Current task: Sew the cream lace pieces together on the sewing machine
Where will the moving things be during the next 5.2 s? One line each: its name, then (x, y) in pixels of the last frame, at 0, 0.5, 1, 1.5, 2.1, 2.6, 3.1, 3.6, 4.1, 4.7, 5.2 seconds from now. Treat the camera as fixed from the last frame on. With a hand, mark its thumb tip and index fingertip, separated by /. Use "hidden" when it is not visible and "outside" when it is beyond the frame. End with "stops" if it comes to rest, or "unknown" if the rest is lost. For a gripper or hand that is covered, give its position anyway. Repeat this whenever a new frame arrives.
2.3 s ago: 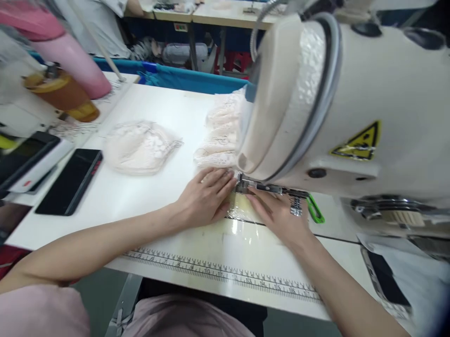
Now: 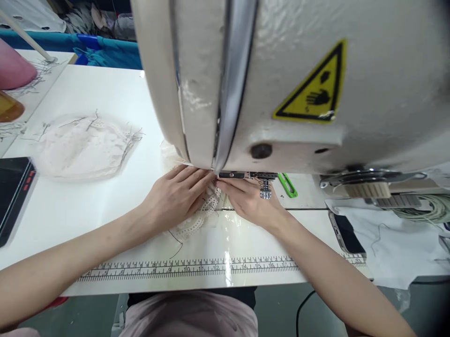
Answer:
cream lace piece: (197, 208) (199, 204) (195, 189) (199, 186) (201, 186) (200, 186) (201, 185) (198, 182) stops
left hand: (207, 191)/(216, 176) (207, 191)/(215, 176) (184, 246)/(200, 236) (200, 205)/(197, 195) (197, 191)/(212, 185) (197, 192)/(214, 180) (200, 193)/(215, 179) (201, 190)/(215, 178) (192, 191)/(208, 182) (196, 192)/(208, 181) (194, 195)/(208, 183)
right hand: (231, 188)/(215, 185) (235, 189)/(218, 182) (242, 190)/(219, 194) (225, 196)/(216, 198) (226, 189)/(216, 193) (224, 191)/(212, 193) (223, 191)/(215, 191) (225, 187)/(219, 185) (224, 188)/(210, 189) stops

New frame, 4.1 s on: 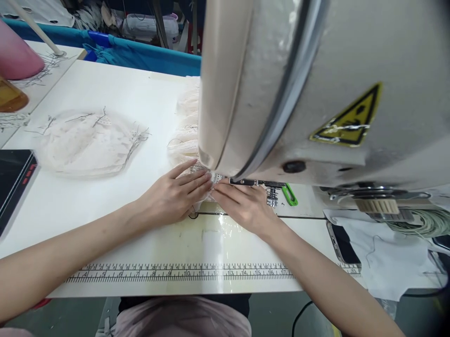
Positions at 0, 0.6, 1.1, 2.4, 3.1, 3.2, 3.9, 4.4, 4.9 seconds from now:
left hand: (197, 194)/(213, 186) (201, 195)/(212, 185) (198, 198)/(212, 186) (198, 189)/(206, 192) (205, 202)/(195, 207) (205, 203)/(195, 210) (202, 210)/(192, 218) (205, 209)/(218, 187) (204, 206)/(217, 187)
right hand: (227, 193)/(214, 193) (227, 192)/(217, 193) (227, 195)/(216, 190) (228, 190)/(215, 185) (219, 206)/(216, 211) (220, 206)/(217, 215) (216, 214)/(213, 222) (213, 213)/(212, 217) (214, 212)/(209, 215)

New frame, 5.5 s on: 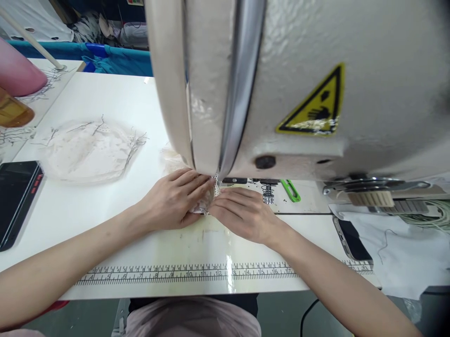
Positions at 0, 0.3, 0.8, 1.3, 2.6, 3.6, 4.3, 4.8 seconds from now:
cream lace piece: (200, 191) (201, 193) (204, 192) (195, 179) (191, 172) (195, 166) (192, 168) (192, 164)
left hand: (206, 205)/(215, 185) (206, 205)/(214, 185) (203, 205)/(215, 185) (205, 204)/(215, 197) (203, 195)/(211, 185) (205, 196)/(212, 185) (205, 194)/(211, 182) (205, 193)/(211, 178)
right hand: (219, 206)/(213, 211) (224, 202)/(217, 208) (229, 196)/(224, 199) (230, 195)/(221, 196) (225, 190)/(217, 190) (229, 185)/(223, 175) (218, 194)/(216, 185) (216, 194)/(215, 180)

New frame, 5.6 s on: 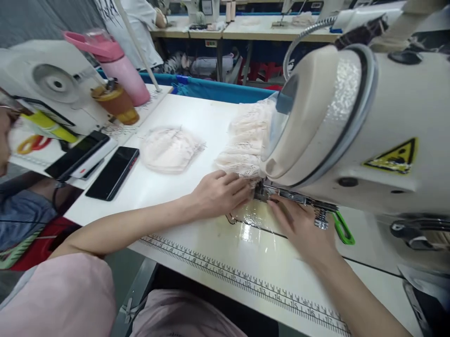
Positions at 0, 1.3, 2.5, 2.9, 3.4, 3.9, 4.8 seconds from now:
cream lace piece: (170, 149) (181, 231) (239, 227) (239, 225) (237, 225) (238, 225) (237, 219)
left hand: (244, 193)/(242, 187) (202, 196)/(191, 196) (254, 216)/(263, 202) (254, 215)/(262, 200) (253, 217)/(262, 202) (252, 216)/(262, 201) (245, 192)/(244, 180)
right hand: (274, 209)/(272, 197) (282, 204)/(275, 197) (280, 208)/(263, 199) (280, 206)/(267, 201) (278, 206)/(269, 203) (277, 207)/(264, 200) (280, 211)/(263, 199)

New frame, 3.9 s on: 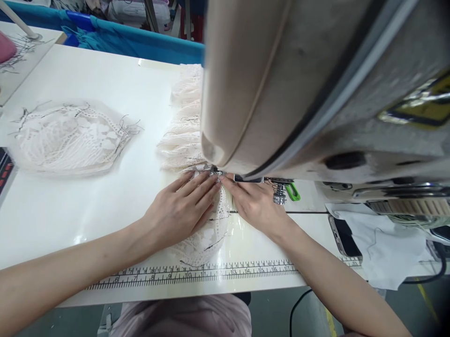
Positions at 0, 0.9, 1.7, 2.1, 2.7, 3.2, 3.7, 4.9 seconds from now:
cream lace piece: (198, 221) (196, 215) (195, 219) (199, 219) (198, 215) (198, 215) (198, 213) (207, 199)
left hand: (214, 204)/(221, 185) (199, 182)/(197, 166) (210, 203)/(218, 186) (214, 206)/(220, 186) (216, 201)/(219, 180) (216, 202)/(220, 181) (216, 201)/(220, 179) (208, 221)/(208, 216)
right hand: (237, 187)/(224, 182) (241, 190)/(223, 182) (241, 190)/(224, 182) (239, 189)/(224, 182) (239, 187)/(225, 175) (240, 187)/(223, 176) (240, 186)/(224, 175) (227, 217)/(223, 217)

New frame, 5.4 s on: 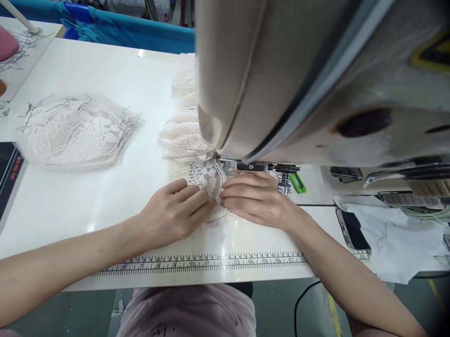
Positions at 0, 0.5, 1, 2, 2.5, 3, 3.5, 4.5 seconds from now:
cream lace piece: (204, 185) (204, 185) (206, 184) (196, 176) (196, 176) (199, 176) (198, 175) (196, 168)
left hand: (207, 202)/(207, 208) (205, 204)/(220, 199) (209, 201)/(224, 192) (200, 191)/(207, 185) (199, 187)/(208, 179) (206, 192)/(221, 176) (212, 191)/(224, 174) (206, 188)/(219, 175)
right hand: (230, 202)/(223, 204) (231, 201)/(220, 201) (234, 195)/(226, 195) (221, 192)/(212, 192) (229, 186)/(218, 188) (233, 183)/(223, 185) (234, 179)/(225, 180) (228, 184)/(218, 188)

